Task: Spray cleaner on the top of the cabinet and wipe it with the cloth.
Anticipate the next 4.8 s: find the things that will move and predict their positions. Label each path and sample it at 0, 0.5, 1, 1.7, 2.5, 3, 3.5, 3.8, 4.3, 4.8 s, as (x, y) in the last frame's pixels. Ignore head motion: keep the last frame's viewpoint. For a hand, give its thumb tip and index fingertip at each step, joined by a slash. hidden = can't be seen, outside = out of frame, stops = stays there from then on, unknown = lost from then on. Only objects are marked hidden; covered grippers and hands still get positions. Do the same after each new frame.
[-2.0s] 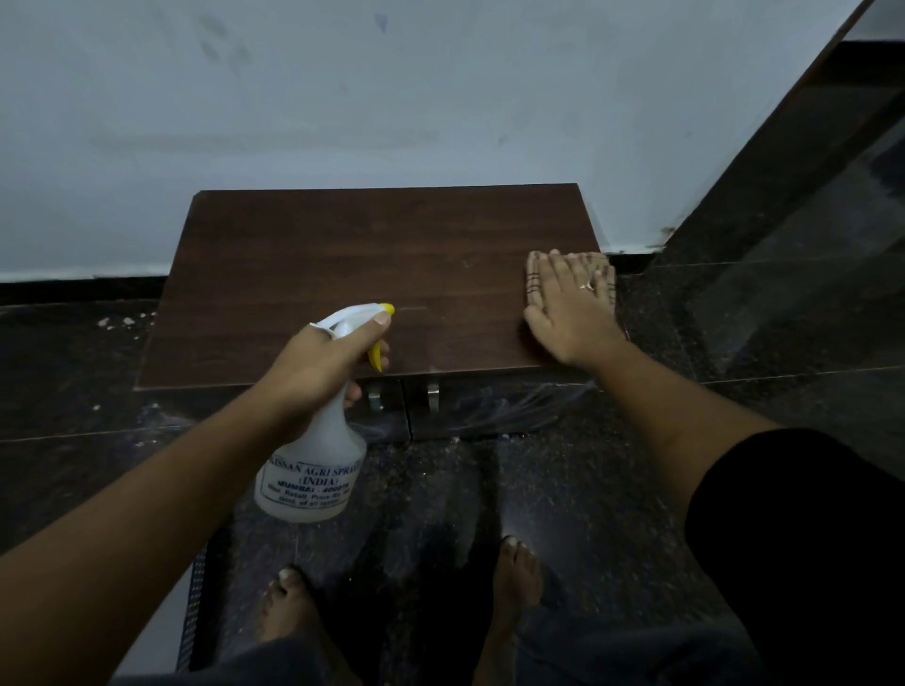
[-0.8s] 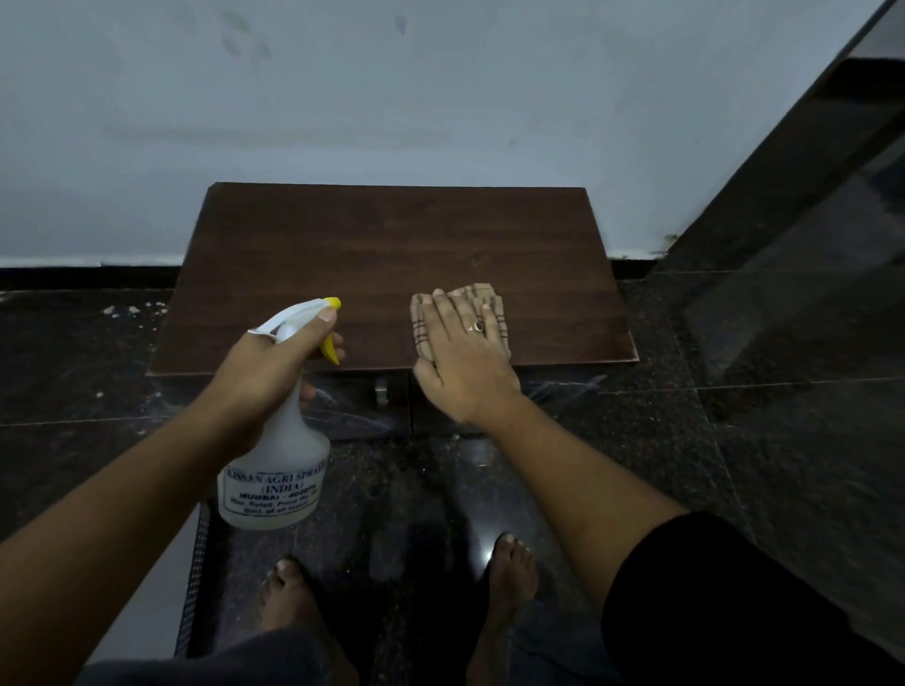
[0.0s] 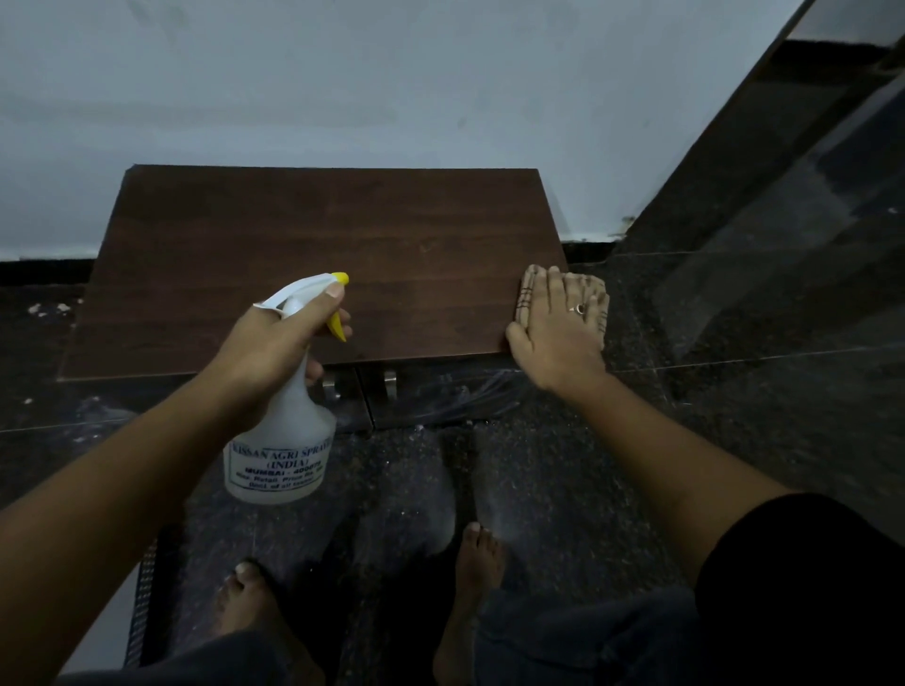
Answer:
white spray bottle with yellow nozzle: (287, 396) (170, 415) (250, 412) (349, 304) (251, 232) (98, 229) outside outside outside (90, 342)
beige checkered cloth: (563, 306) (359, 303) (490, 305) (542, 244) (500, 182) (332, 183) (232, 181) (176, 185) (161, 234) (375, 223)
left hand: (336, 281)/(344, 286) (214, 287)/(231, 287) (296, 291)/(308, 296) (402, 186)/(407, 203) (291, 115)/(306, 168) (122, 95)/(160, 156) outside/(37, 186) outside outside (101, 205)/(135, 220)
right hand: (516, 324)/(546, 277) (311, 344)/(335, 282) (452, 332)/(465, 277) (503, 258)/(521, 215) (449, 198)/(473, 161) (285, 205)/(307, 160) (177, 203)/(199, 155) (115, 206)/(144, 156) (111, 266)/(137, 209) (332, 241)/(354, 198)

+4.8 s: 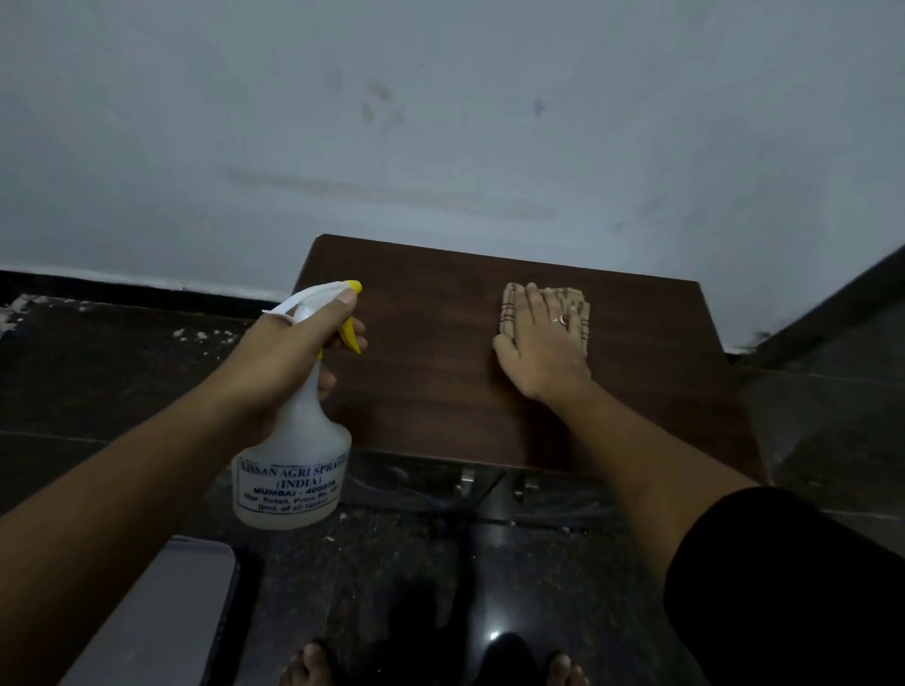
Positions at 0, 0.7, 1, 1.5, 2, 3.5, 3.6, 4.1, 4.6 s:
white spray bottle with yellow nozzle: (301, 413) (490, 416) (465, 434) (308, 446) (138, 469) (418, 530) (437, 534) (452, 565) (357, 605)
beige checkered cloth: (544, 320) (714, 367) (705, 387) (513, 357) (340, 330) (668, 409) (700, 413) (743, 437) (601, 436)
left hand: (350, 289)/(359, 299) (553, 302)/(551, 314) (522, 316)/(524, 343) (342, 316)/(357, 329) (165, 340)/(185, 336) (468, 403)/(476, 419) (486, 411)/(493, 420) (504, 441)/(503, 452) (403, 470)/(414, 469)
right hand: (503, 333)/(521, 290) (673, 380)/(686, 333) (655, 399)/(673, 349) (454, 378)/(481, 324) (283, 357)/(316, 302) (628, 427)/(641, 370) (655, 430)/(669, 374) (693, 450)/(713, 397) (546, 458)/(573, 394)

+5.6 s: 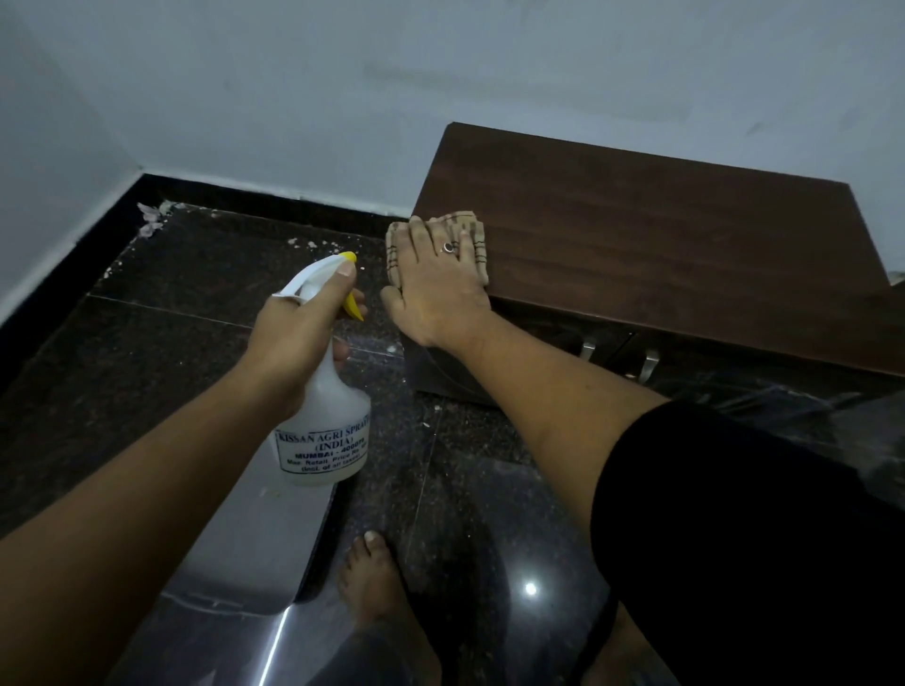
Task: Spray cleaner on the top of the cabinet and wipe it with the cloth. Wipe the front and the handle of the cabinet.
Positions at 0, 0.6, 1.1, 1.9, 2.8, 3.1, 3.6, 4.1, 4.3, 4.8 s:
white spray bottle with yellow nozzle: (321, 376) (411, 402) (596, 416) (653, 461) (673, 506) (684, 502) (651, 499) (620, 489) (627, 485) (619, 476)
beige checkered cloth: (437, 252) (563, 287) (803, 330) (892, 447) (849, 473) (845, 476) (816, 460) (791, 433) (772, 404) (730, 399)
left hand: (345, 263)/(363, 293) (447, 289)/(449, 288) (659, 309)/(655, 307) (726, 366)/(717, 361) (737, 434)/(726, 440) (752, 440)/(739, 430) (696, 437)/(677, 458) (660, 432)/(651, 447) (661, 427)/(669, 427) (663, 421)/(652, 432)
right hand: (388, 289)/(409, 230) (520, 326)/(528, 264) (757, 356)/(767, 299) outside (902, 488)/(866, 450) (898, 492)/(859, 455) (867, 473)/(829, 442) (828, 443)/(822, 414) (780, 410)/(774, 389) (727, 402)/(711, 399)

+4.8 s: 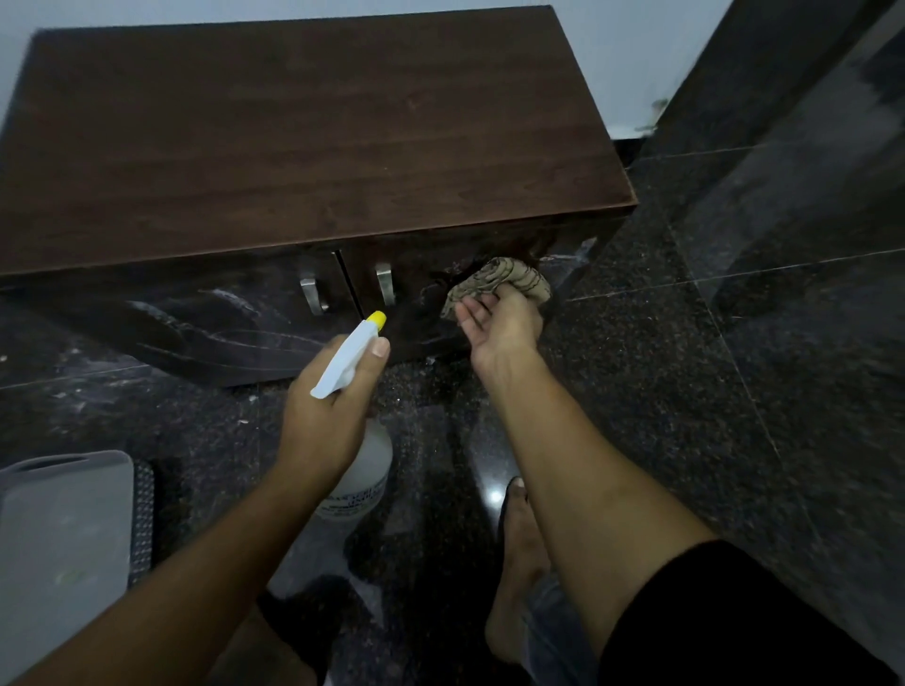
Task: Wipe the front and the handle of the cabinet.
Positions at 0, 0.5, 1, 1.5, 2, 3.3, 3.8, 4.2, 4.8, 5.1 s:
white spray bottle with yellow nozzle: (351, 424) (367, 414) (400, 391) (416, 381) (407, 388) (306, 420) (284, 418) (307, 421) (264, 430) (210, 458)
beige checkered cloth: (496, 284) (488, 276) (517, 288) (562, 260) (579, 248) (499, 255) (465, 261) (501, 257) (435, 266) (401, 272)
left hand: (379, 345)/(386, 358) (399, 333)/(410, 329) (436, 318)/(440, 331) (450, 318)/(459, 326) (443, 321)/(441, 339) (323, 349)/(336, 345) (301, 342)/(315, 338) (333, 346)/(336, 340) (289, 349)/(305, 342) (242, 365)/(256, 365)
right hand: (491, 289)/(484, 291) (522, 262)/(504, 263) (518, 277)/(529, 276) (571, 251)/(586, 247) (583, 240)/(607, 239) (494, 249)/(520, 250) (467, 249)/(492, 249) (507, 244)/(523, 239) (422, 256)/(434, 252) (392, 263)/(415, 262)

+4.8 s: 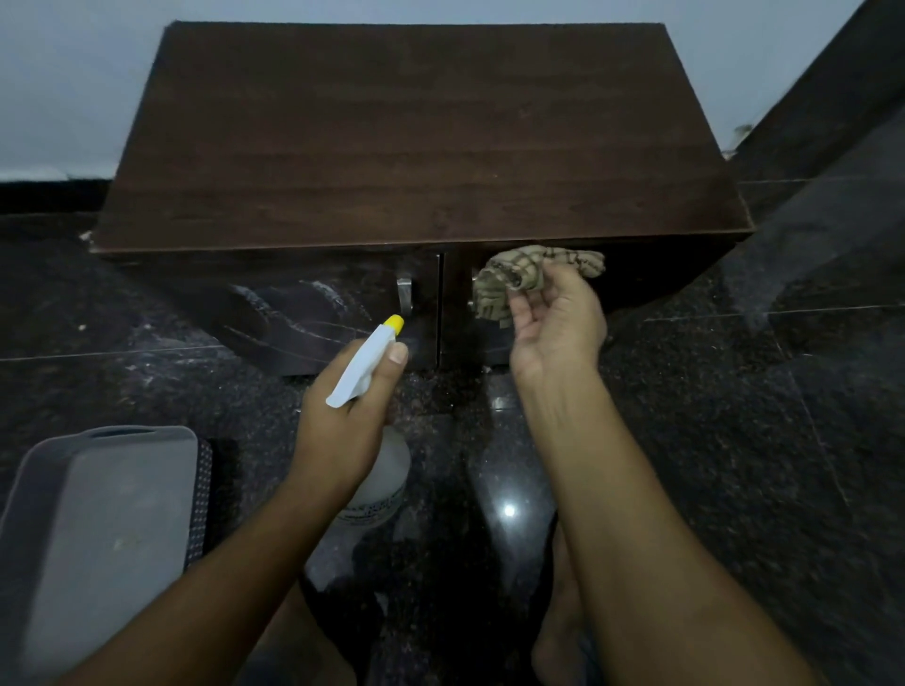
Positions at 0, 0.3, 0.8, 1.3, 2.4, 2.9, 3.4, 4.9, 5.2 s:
white spray bottle with yellow nozzle: (368, 427) (329, 451) (330, 499) (374, 438) (393, 408) (417, 409) (463, 405) (499, 411) (507, 412)
beige checkered cloth: (532, 277) (501, 280) (482, 290) (516, 285) (492, 304) (505, 311) (518, 315) (620, 323) (607, 324)
left hand: (400, 349)/(410, 342) (364, 361)/(377, 362) (367, 391)/(384, 410) (405, 349)/(420, 355) (417, 317)/(429, 335) (443, 322)/(449, 318) (493, 323)/(487, 310) (531, 345)/(530, 354) (540, 346)/(541, 355)
right hand: (522, 266)/(529, 263) (494, 270)/(518, 272) (484, 282)/(500, 281) (515, 274)/(526, 274) (488, 305)/(502, 298) (518, 303)/(523, 297) (522, 309)/(513, 303) (631, 306)/(626, 306) (626, 311)/(622, 304)

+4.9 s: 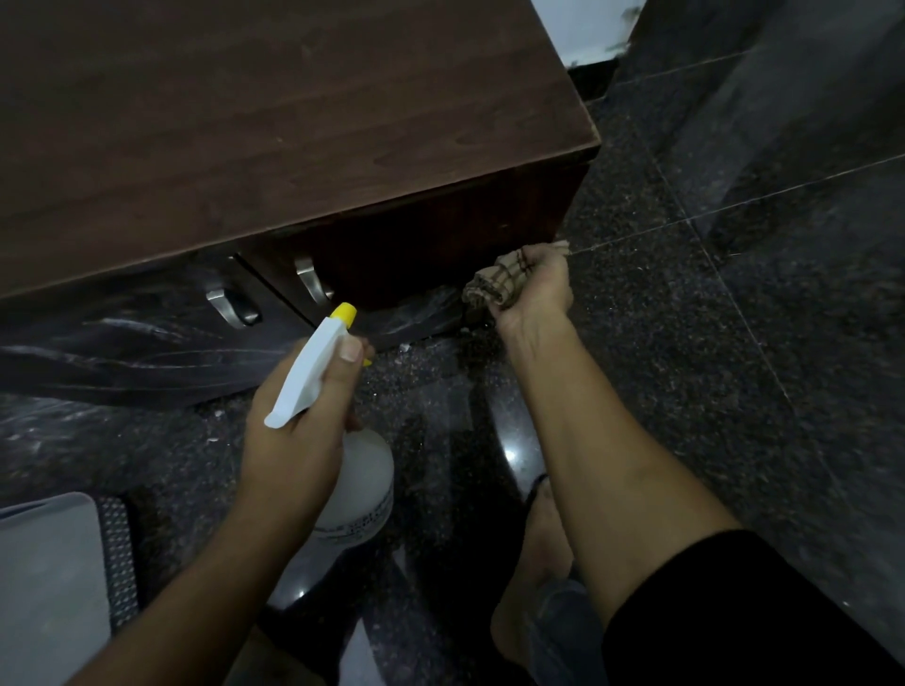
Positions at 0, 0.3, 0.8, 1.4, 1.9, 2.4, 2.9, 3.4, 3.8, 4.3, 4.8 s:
white spray bottle with yellow nozzle: (331, 433) (337, 433) (339, 448) (343, 450) (326, 439) (308, 473) (287, 489) (280, 490) (290, 489) (299, 488) (320, 473)
beige checkered cloth: (509, 276) (496, 280) (486, 284) (428, 313) (453, 305) (373, 328) (329, 321) (347, 318) (327, 336) (336, 345) (384, 338)
left hand: (347, 348)/(369, 351) (356, 348)/(379, 351) (358, 380)/(367, 396) (350, 399)/(360, 413) (334, 385)/(341, 392) (310, 421)/(324, 424) (290, 435)/(304, 435) (280, 436)/(296, 433) (288, 437)/(307, 443) (297, 436)/(314, 437) (323, 423)/(336, 430)
right hand: (514, 254)/(512, 255) (515, 260)/(506, 254) (490, 273)/(491, 264) (433, 305)/(433, 292) (465, 290)/(462, 285) (380, 323)/(372, 309) (334, 324)/(338, 303) (355, 317)/(362, 298) (335, 334)/(337, 314) (337, 344)/(339, 329) (397, 331)/(398, 320)

